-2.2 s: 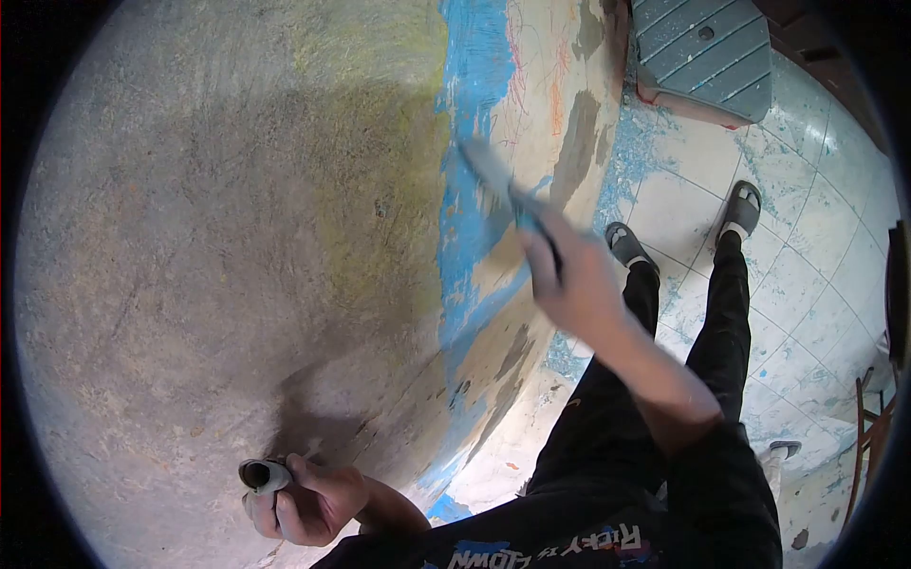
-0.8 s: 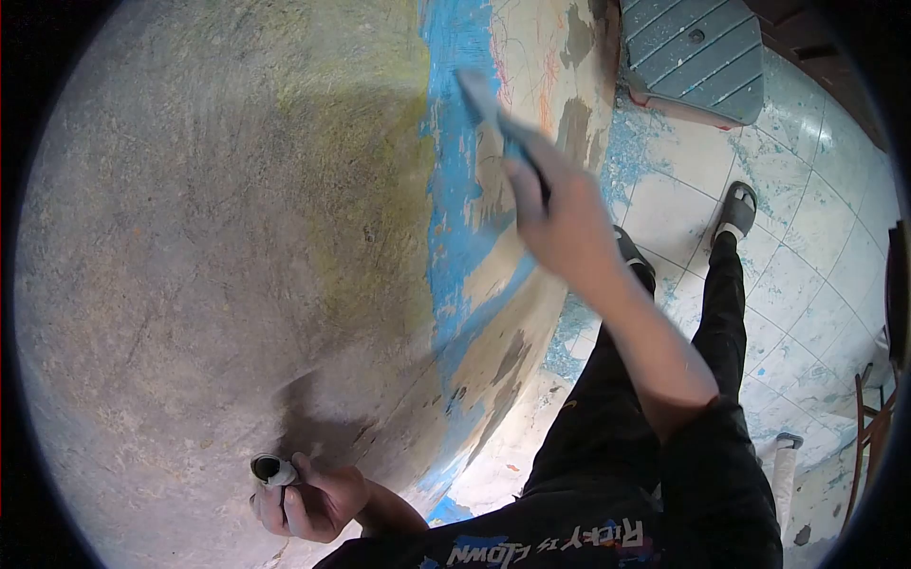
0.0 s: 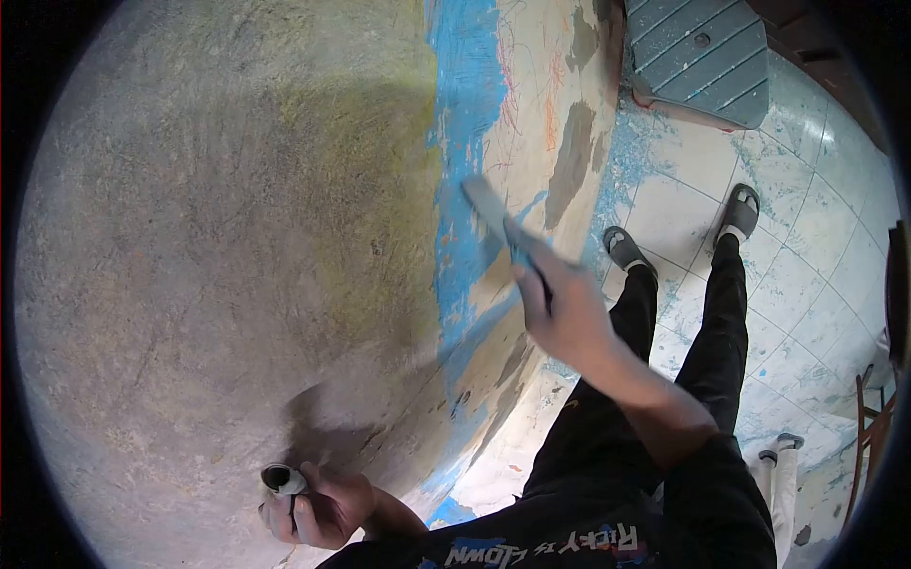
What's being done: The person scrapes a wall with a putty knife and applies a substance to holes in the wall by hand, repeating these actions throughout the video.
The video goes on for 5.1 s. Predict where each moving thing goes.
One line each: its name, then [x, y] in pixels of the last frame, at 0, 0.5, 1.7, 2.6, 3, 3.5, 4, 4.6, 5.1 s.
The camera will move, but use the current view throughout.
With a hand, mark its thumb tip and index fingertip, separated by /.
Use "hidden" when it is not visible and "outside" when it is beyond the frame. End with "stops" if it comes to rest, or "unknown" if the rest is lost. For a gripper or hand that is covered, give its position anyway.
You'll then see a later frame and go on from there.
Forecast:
putty knife with teal handle: [512, 245] [518, 226] [511, 243] [508, 261] [514, 220] [516, 235] [515, 266] [525, 218] [523, 220]
right hand: [524, 272]/[515, 225] [527, 257]/[518, 212] [524, 278]/[511, 224] [517, 290]/[511, 245] [523, 256]/[518, 210] [524, 265]/[518, 225] [525, 283]/[519, 242] [535, 243]/[524, 206] [534, 241]/[527, 203]

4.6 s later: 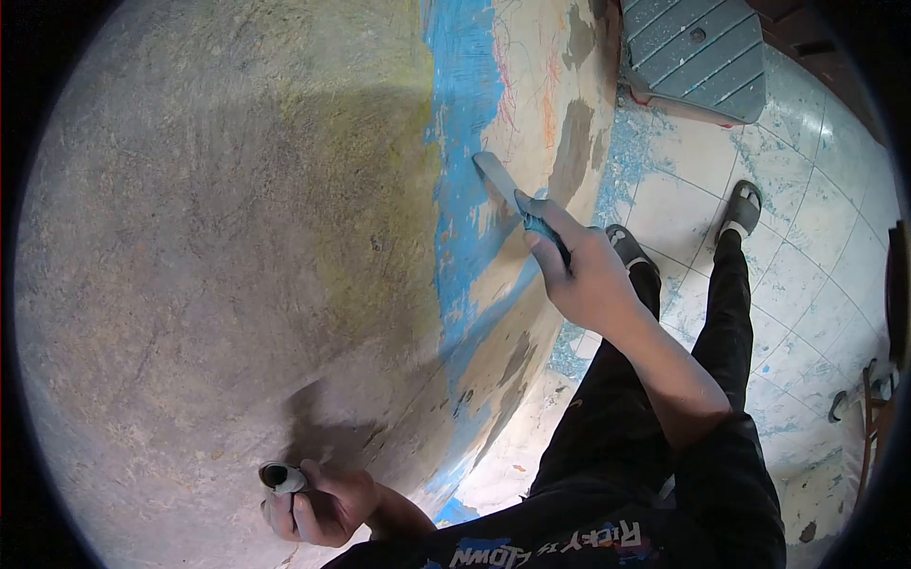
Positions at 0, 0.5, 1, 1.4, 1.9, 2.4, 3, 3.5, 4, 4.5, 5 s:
putty knife with teal handle: [524, 213] [521, 215] [527, 193] [526, 161] [665, 326] [859, 157] [626, 36] [538, 6] [541, 8] outside outside
metal scraper with hollow socket handle: [283, 484] [285, 485] [286, 482] [298, 463] [280, 467] [293, 534] [164, 534] [96, 464] [67, 439] [74, 402] [92, 376]
left hand: [298, 466]/[289, 493] [298, 467]/[290, 492] [299, 465]/[291, 488] [306, 454]/[305, 471] [301, 471]/[290, 481] [318, 531]/[284, 546] [192, 541]/[175, 561] [126, 488]/[111, 512] unknown
right hand: [534, 238]/[523, 202] [533, 235]/[526, 199] [536, 220]/[526, 178] [529, 189]/[525, 153] [655, 336]/[648, 310] [848, 107]/[835, 108] [627, 22]/[622, 44] outside/[539, 11] [537, 4]/[538, 14] outside outside/[538, 1]

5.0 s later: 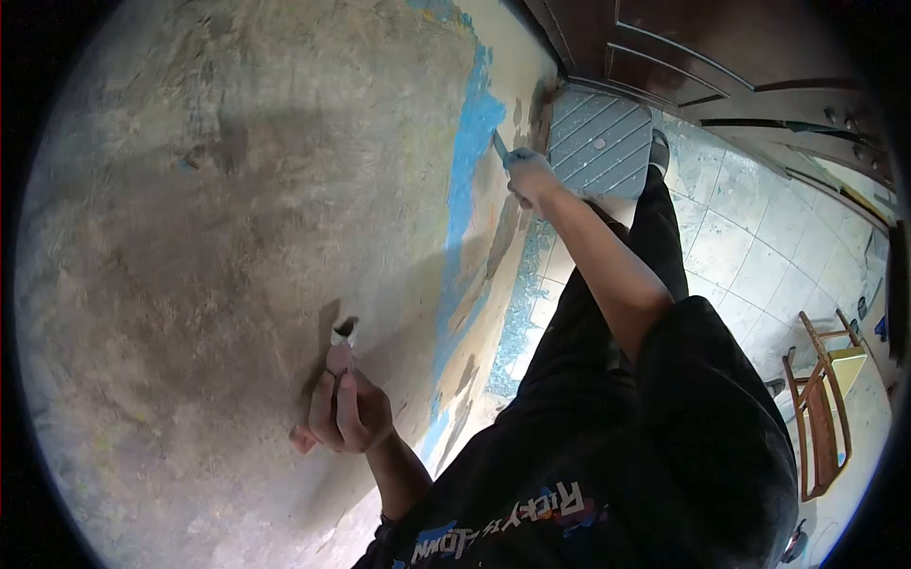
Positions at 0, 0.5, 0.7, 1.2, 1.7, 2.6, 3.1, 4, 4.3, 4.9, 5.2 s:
putty knife with teal handle: [507, 158] [506, 178] [507, 180] [501, 181] [494, 190] [499, 174] [511, 157] [512, 157] [516, 150] [518, 143] [514, 155]
metal scraper with hollow socket handle: [339, 356] [333, 379] [334, 372] [331, 361] [337, 360] [337, 358] [335, 360] [345, 348] stops
left hand: [338, 363]/[345, 376] [349, 372]/[339, 384] [348, 370]/[343, 382] [337, 359]/[341, 371] [343, 359]/[345, 369] [340, 359]/[343, 368] [340, 360]/[344, 371] [347, 354]/[354, 361] [342, 353]/[348, 360] stops
right hand: [504, 158]/[500, 164] [507, 181]/[506, 188] [512, 185]/[509, 189] [505, 187]/[498, 192] [495, 195]/[491, 194] [503, 182]/[497, 181] [511, 166]/[506, 168] [510, 169]/[504, 167] [518, 162]/[509, 159] [518, 153]/[512, 152] [516, 159]/[511, 162]

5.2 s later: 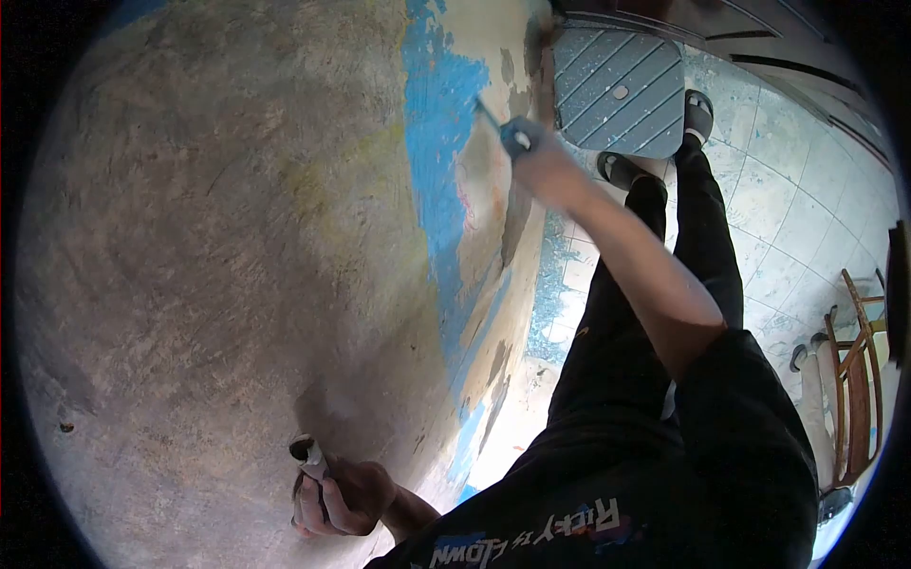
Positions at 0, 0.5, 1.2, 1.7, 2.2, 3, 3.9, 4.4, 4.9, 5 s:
putty knife with teal handle: [505, 132] [519, 106] [512, 102] [500, 139] [496, 148] [508, 124] [496, 152] [509, 113] [503, 115] [484, 164]
right hand: [509, 139]/[503, 143] [515, 120]/[512, 123] [513, 122]/[507, 122] [500, 151]/[498, 145] [499, 167]/[491, 158] [506, 137]/[504, 136] [501, 161]/[496, 155] [506, 124]/[505, 126] [495, 127]/[493, 127] [477, 180]/[477, 171]

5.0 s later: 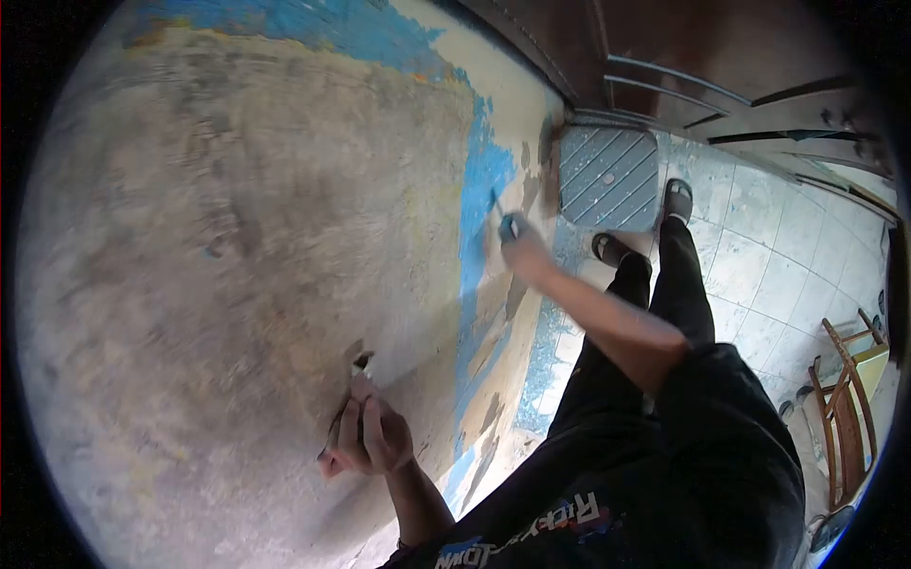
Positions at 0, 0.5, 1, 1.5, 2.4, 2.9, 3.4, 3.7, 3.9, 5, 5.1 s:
putty knife with teal handle: [505, 222] [601, 222] [637, 219] [564, 80] hidden hidden hidden hidden hidden hidden hidden
metal scraper with hollow socket handle: [359, 387] [356, 398] [430, 477] [435, 504] hidden hidden hidden hidden hidden hidden hidden
left hand: [365, 395]/[372, 402] [366, 413]/[366, 415] [443, 474]/[418, 486] [451, 499]/[418, 508] unknown
right hand: [500, 232]/[500, 226] [587, 226]/[585, 214] [637, 235]/[641, 212] [599, 107]/[569, 76] unknown

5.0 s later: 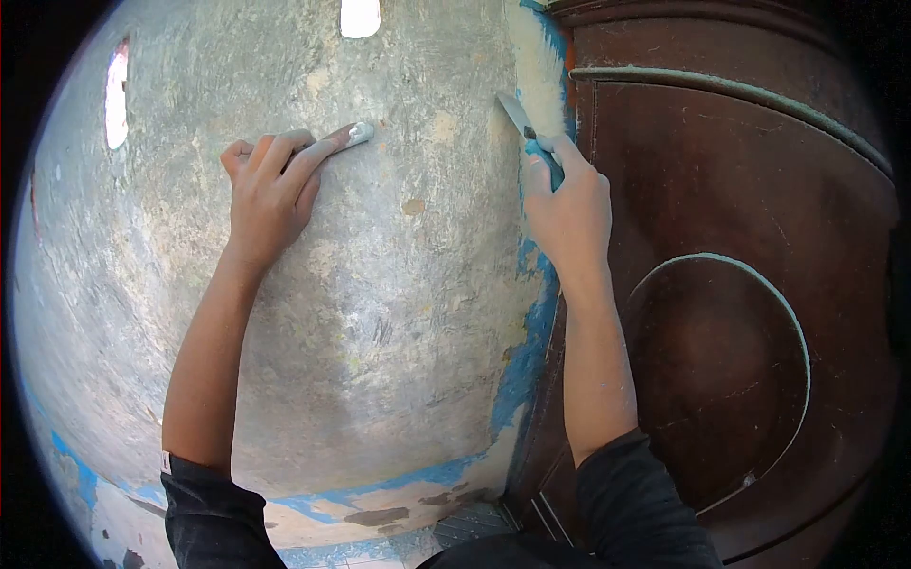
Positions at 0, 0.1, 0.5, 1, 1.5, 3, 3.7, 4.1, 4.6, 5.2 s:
putty knife with teal handle: [532, 141] [534, 143] [530, 132] [531, 98] [529, 75] outside outside outside outside outside
metal scraper with hollow socket handle: [333, 142] [332, 141] [332, 141] [335, 141] [329, 142] [324, 139] [314, 154] [286, 151] [299, 121] [302, 124]
left hand: [313, 167]/[339, 134] [311, 167]/[341, 136] [310, 166]/[338, 134] [312, 167]/[338, 135] [308, 170]/[338, 137] [303, 165]/[328, 132] [295, 182]/[316, 150] [264, 179]/[285, 145] [280, 156]/[306, 114] [280, 153]/[304, 118]
right hand: [541, 160]/[543, 151] [542, 166]/[544, 157] [536, 158]/[543, 150] [537, 118]/[542, 108] [536, 94]/[541, 87] [534, 14]/[539, 13] outside outside/[532, 0] [532, 10]/[536, 9] outside

